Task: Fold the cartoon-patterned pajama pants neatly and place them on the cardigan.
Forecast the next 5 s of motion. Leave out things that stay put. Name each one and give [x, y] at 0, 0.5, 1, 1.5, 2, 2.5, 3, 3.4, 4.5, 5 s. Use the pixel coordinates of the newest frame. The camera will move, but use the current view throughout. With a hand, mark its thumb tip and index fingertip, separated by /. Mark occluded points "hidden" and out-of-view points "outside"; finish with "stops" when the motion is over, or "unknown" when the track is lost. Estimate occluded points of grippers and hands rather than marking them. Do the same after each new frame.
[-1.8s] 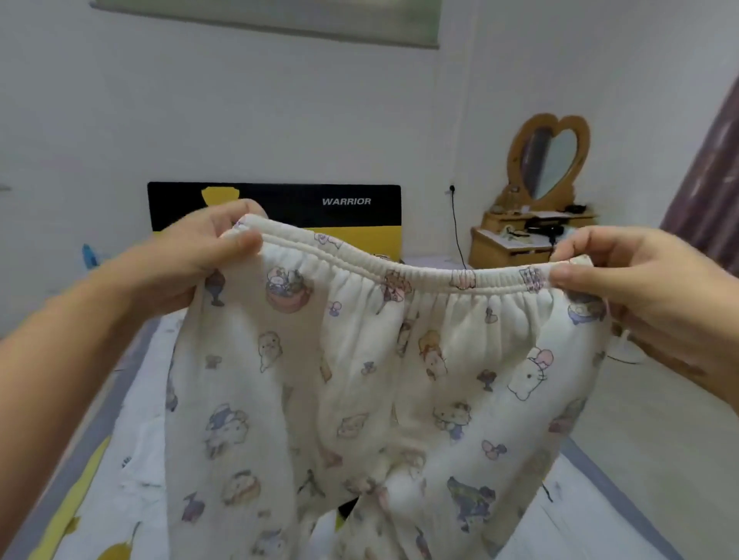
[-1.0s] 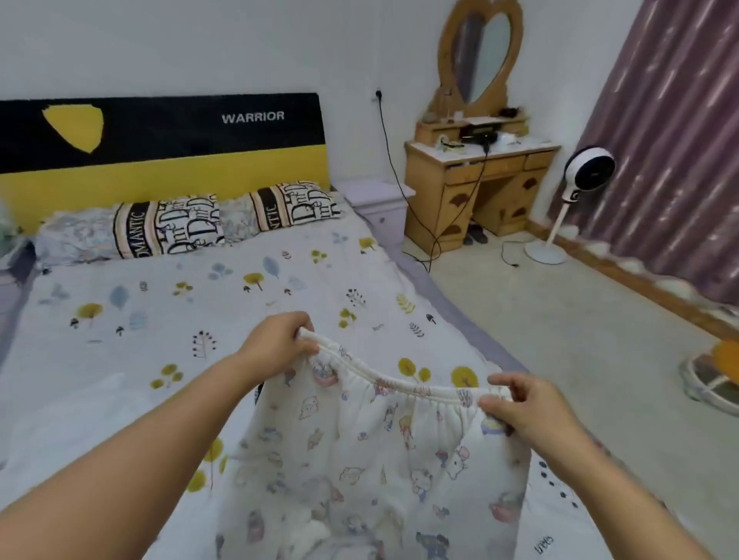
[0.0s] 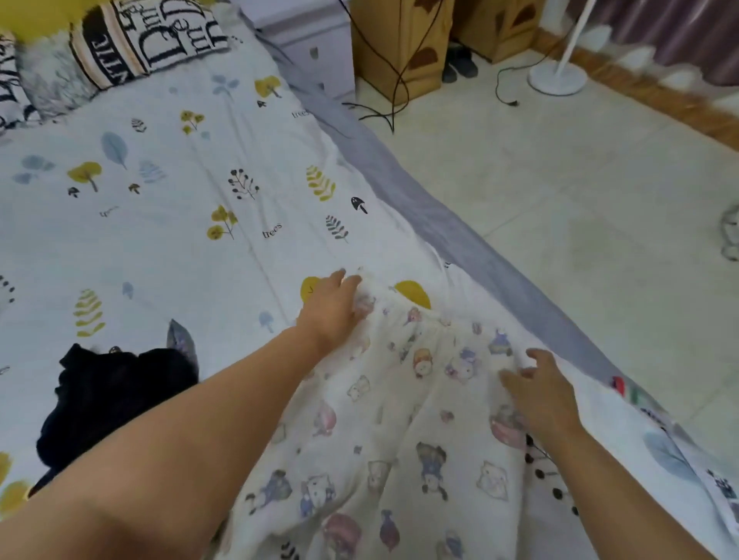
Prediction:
cartoon-patterned pajama pants: [387, 445] [401, 432] [390, 427] [358, 427] [291, 485] outside [146, 553] [166, 520] outside outside
left hand: [359, 310]/[354, 279] [292, 310]/[295, 302] [331, 397]/[326, 358] [210, 442]/[227, 429] outside outside outside outside outside outside
right hand: [500, 368]/[521, 350] [544, 385]/[543, 394] [439, 441]/[451, 417] [359, 453]/[349, 436] [217, 538]/[169, 496] [42, 528]/[40, 557] [63, 496]/[59, 456] outside outside outside

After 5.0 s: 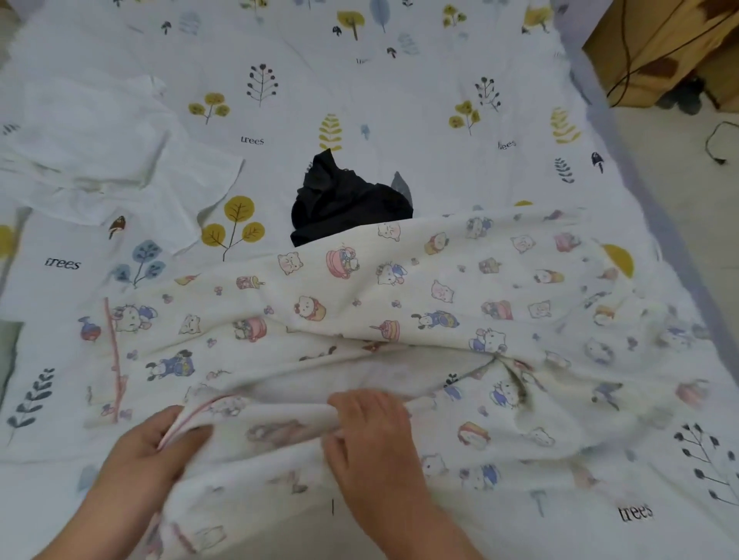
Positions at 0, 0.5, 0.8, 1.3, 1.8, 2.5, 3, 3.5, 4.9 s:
cartoon-patterned pajama pants: [398, 352] [398, 362] [395, 367] [410, 390] [387, 385] [350, 381] [368, 376] [358, 375] [418, 376]
left hand: [207, 428]/[215, 422] [145, 490]/[112, 470] outside/[240, 521] outside outside/[103, 514] [100, 487]/[92, 478] [218, 485]/[217, 458] [373, 557]/[401, 494] [362, 395]/[349, 383]
right hand: [322, 446]/[323, 421] [445, 510]/[445, 449] [456, 492]/[452, 473] outside/[443, 508] [415, 447]/[396, 409] [383, 355]/[384, 344] [448, 466]/[428, 419] [598, 444]/[590, 388] [718, 417]/[721, 421]

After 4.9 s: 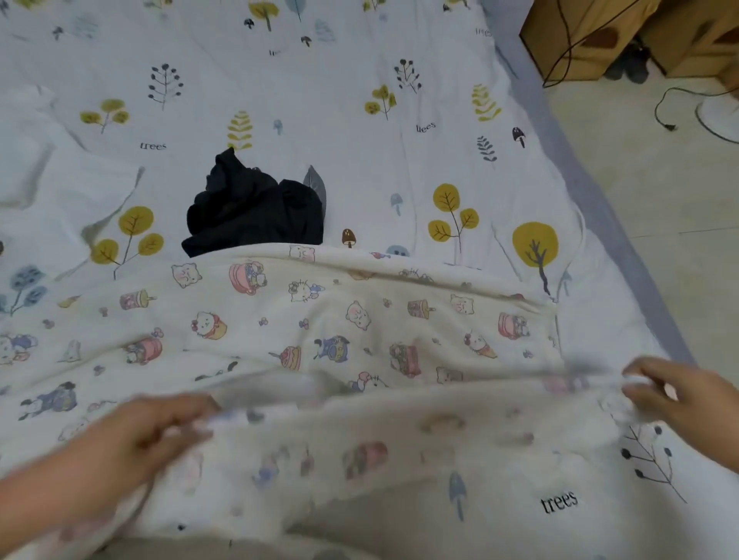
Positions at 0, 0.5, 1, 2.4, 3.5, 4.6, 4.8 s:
cartoon-patterned pajama pants: [300, 387] [306, 348] [333, 332] [370, 365] [301, 357] [235, 371] [219, 383]
left hand: [226, 417]/[229, 403] [237, 283]/[231, 271] [286, 234]/[280, 226] [378, 321]/[374, 280] [84, 451]/[88, 448] outside outside
right hand: [626, 396]/[626, 401] [517, 302]/[553, 298] [526, 309]/[546, 316] [508, 343]/[533, 314] [262, 342]/[255, 339] [144, 446]/[131, 391] [102, 424]/[111, 359]

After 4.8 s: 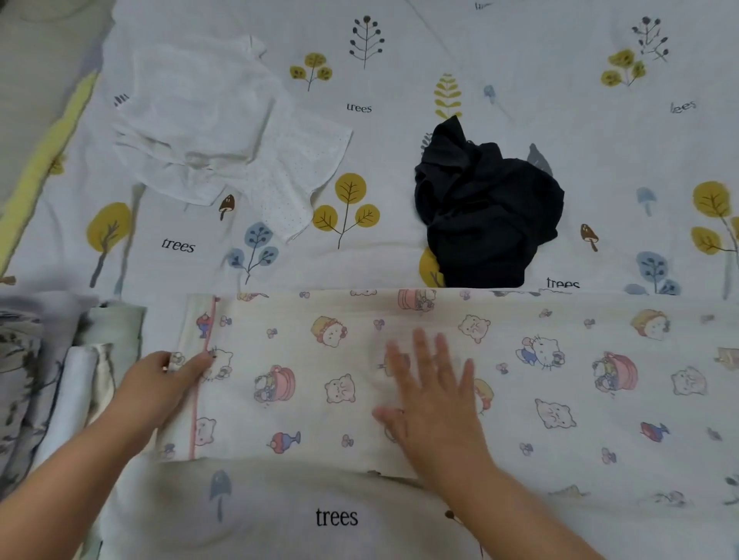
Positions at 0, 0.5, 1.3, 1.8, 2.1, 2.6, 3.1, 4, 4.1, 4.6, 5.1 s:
cartoon-patterned pajama pants: [491, 387] [502, 387] [648, 394] [658, 404] [637, 401] [619, 393] [619, 400] [624, 412] [627, 414] [625, 411] [618, 408]
left hand: [211, 351]/[199, 372] [244, 337]/[249, 327] [438, 353]/[411, 316] [413, 347]/[422, 367] [430, 370]/[434, 396] [406, 293]/[395, 306] [416, 339]/[418, 343] [463, 346]/[449, 300] [506, 387]/[489, 330] [531, 423]/[498, 352] [626, 463]/[596, 385]
right hand: [372, 405]/[392, 342] [426, 379]/[435, 341] [592, 391]/[607, 369] [531, 430]/[542, 391] [443, 471]/[445, 438] [471, 462]/[455, 492] [505, 479]/[485, 481] [596, 374]/[665, 335] [554, 367]/[605, 316] [636, 429]/[655, 388] outside

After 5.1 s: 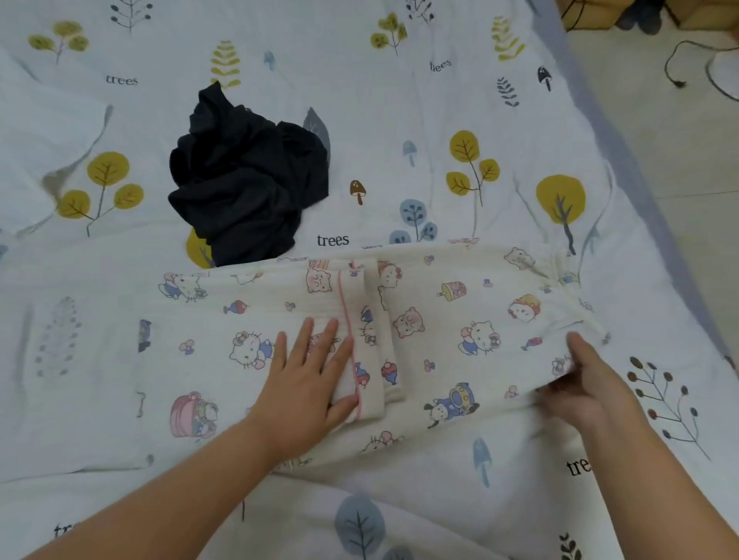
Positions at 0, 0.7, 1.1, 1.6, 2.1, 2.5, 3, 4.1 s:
cartoon-patterned pajama pants: [375, 346] [279, 341] [266, 359] [265, 367] [267, 360] [273, 361] [177, 339] [196, 384]
left hand: [357, 394]/[350, 329] [125, 233]/[238, 274] [194, 331]/[146, 305] [246, 350]/[239, 294] [262, 395]/[252, 343] [296, 347]/[277, 293] [176, 251]/[226, 269] [257, 255]/[251, 248]
right hand: [553, 335]/[545, 335] [218, 412]/[218, 355] [314, 353]/[346, 298] [303, 374]/[332, 323] [326, 393]/[351, 353] [345, 403]/[363, 375] [134, 395]/[139, 338] [272, 468]/[264, 442]

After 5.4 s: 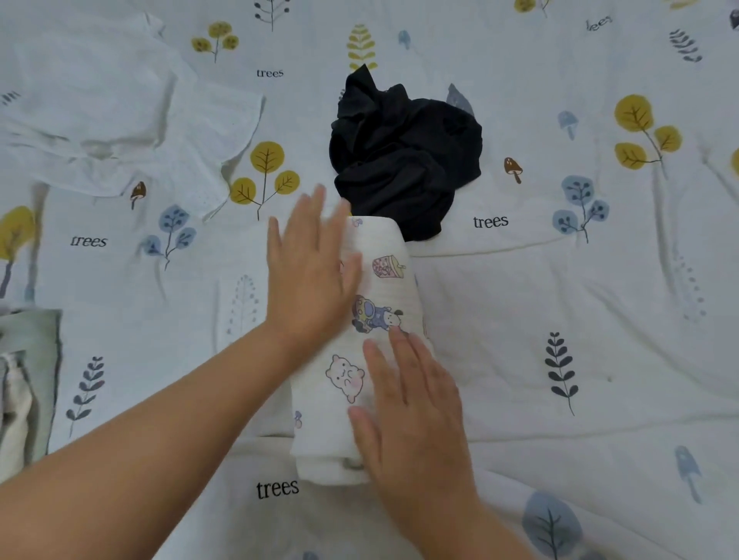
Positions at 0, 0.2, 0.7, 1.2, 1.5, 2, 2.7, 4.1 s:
cartoon-patterned pajama pants: [358, 346] [361, 352] [363, 351] [349, 376] [285, 423] hidden hidden outside
left hand: [350, 247]/[338, 199] [359, 292]/[343, 249] [319, 316]/[308, 330] [327, 360]/[299, 332] [227, 409]/[183, 354] unknown
right hand: [355, 402]/[369, 347] [342, 425]/[361, 377] [394, 318]/[421, 289] [378, 345]/[390, 312] [338, 366]/[353, 297] unknown

